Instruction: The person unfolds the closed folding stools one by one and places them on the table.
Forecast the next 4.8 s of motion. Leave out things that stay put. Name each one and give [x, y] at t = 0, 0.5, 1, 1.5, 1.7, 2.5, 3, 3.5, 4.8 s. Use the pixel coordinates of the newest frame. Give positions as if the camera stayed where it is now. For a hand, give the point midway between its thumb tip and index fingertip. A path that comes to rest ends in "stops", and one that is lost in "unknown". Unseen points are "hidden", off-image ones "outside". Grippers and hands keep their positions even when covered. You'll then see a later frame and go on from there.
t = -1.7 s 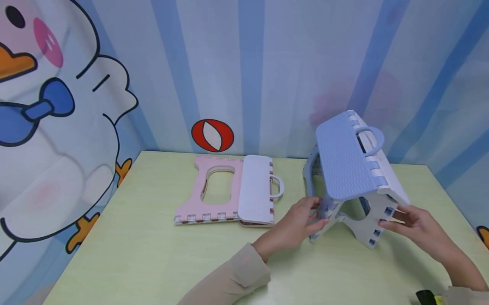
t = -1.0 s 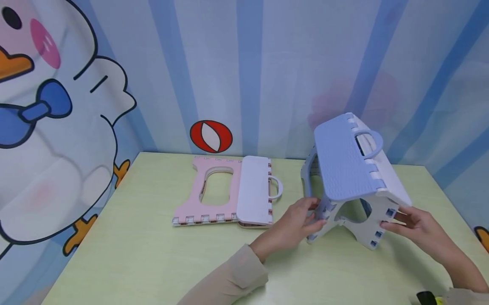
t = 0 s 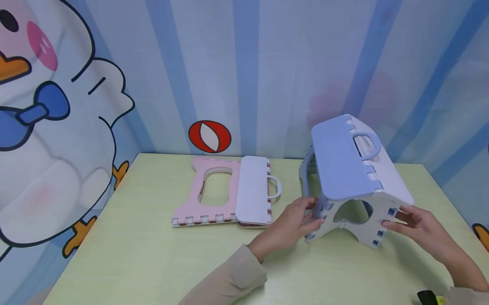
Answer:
left hand: [315, 206] [314, 205] [317, 208] [313, 199] [307, 188] [335, 157] [347, 154] stops
right hand: [371, 206] [370, 205] [371, 206] [390, 198] [399, 188] [387, 156] [367, 150] stops

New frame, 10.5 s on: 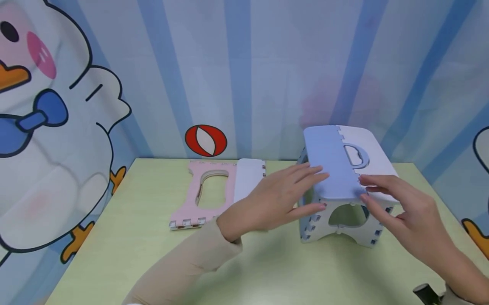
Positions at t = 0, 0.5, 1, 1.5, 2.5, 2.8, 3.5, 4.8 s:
left hand: [318, 188] [294, 197] [266, 200] [239, 202] [208, 205] [205, 210] [201, 213] unknown
right hand: [351, 187] [315, 210] [281, 214] [272, 205] [266, 189] [268, 184] [270, 181] [271, 186]

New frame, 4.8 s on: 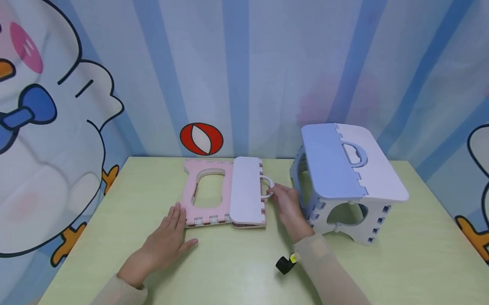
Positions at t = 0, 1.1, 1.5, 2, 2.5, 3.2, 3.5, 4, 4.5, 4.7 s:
pink and white folding stool: [222, 191] [223, 190] [222, 187] [221, 183] [217, 178] [209, 172] [205, 169] [198, 166] [194, 164] [191, 164]
right hand: [268, 185] [270, 180] [270, 176] [267, 168] [258, 157] [241, 141] [234, 138] [220, 131] [212, 128] [209, 127]

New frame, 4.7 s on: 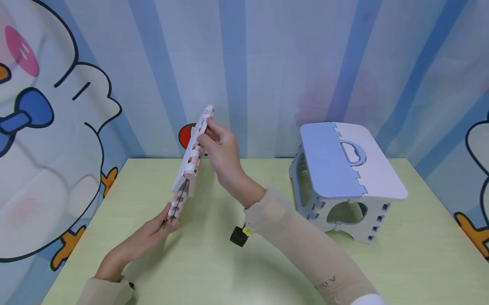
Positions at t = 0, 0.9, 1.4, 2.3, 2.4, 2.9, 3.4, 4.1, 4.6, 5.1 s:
pink and white folding stool: [190, 165] [183, 164] [181, 165] [176, 166] [176, 166] [172, 166] [168, 166] [165, 166] [161, 166] [159, 166]
right hand: [207, 128] [194, 126] [189, 124] [178, 123] [176, 124] [171, 123] [163, 123] [158, 122] [153, 122] [151, 122]

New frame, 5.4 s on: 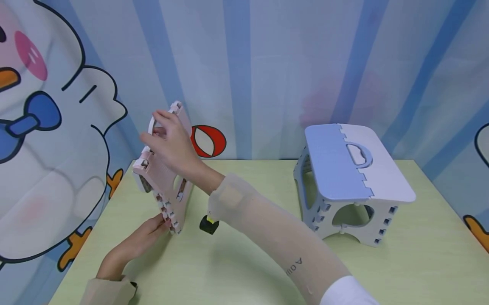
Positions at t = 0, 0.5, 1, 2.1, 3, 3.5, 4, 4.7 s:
right hand: [156, 124] [160, 128] [184, 137] [192, 174] [173, 198] [175, 200] [175, 200] [180, 198]

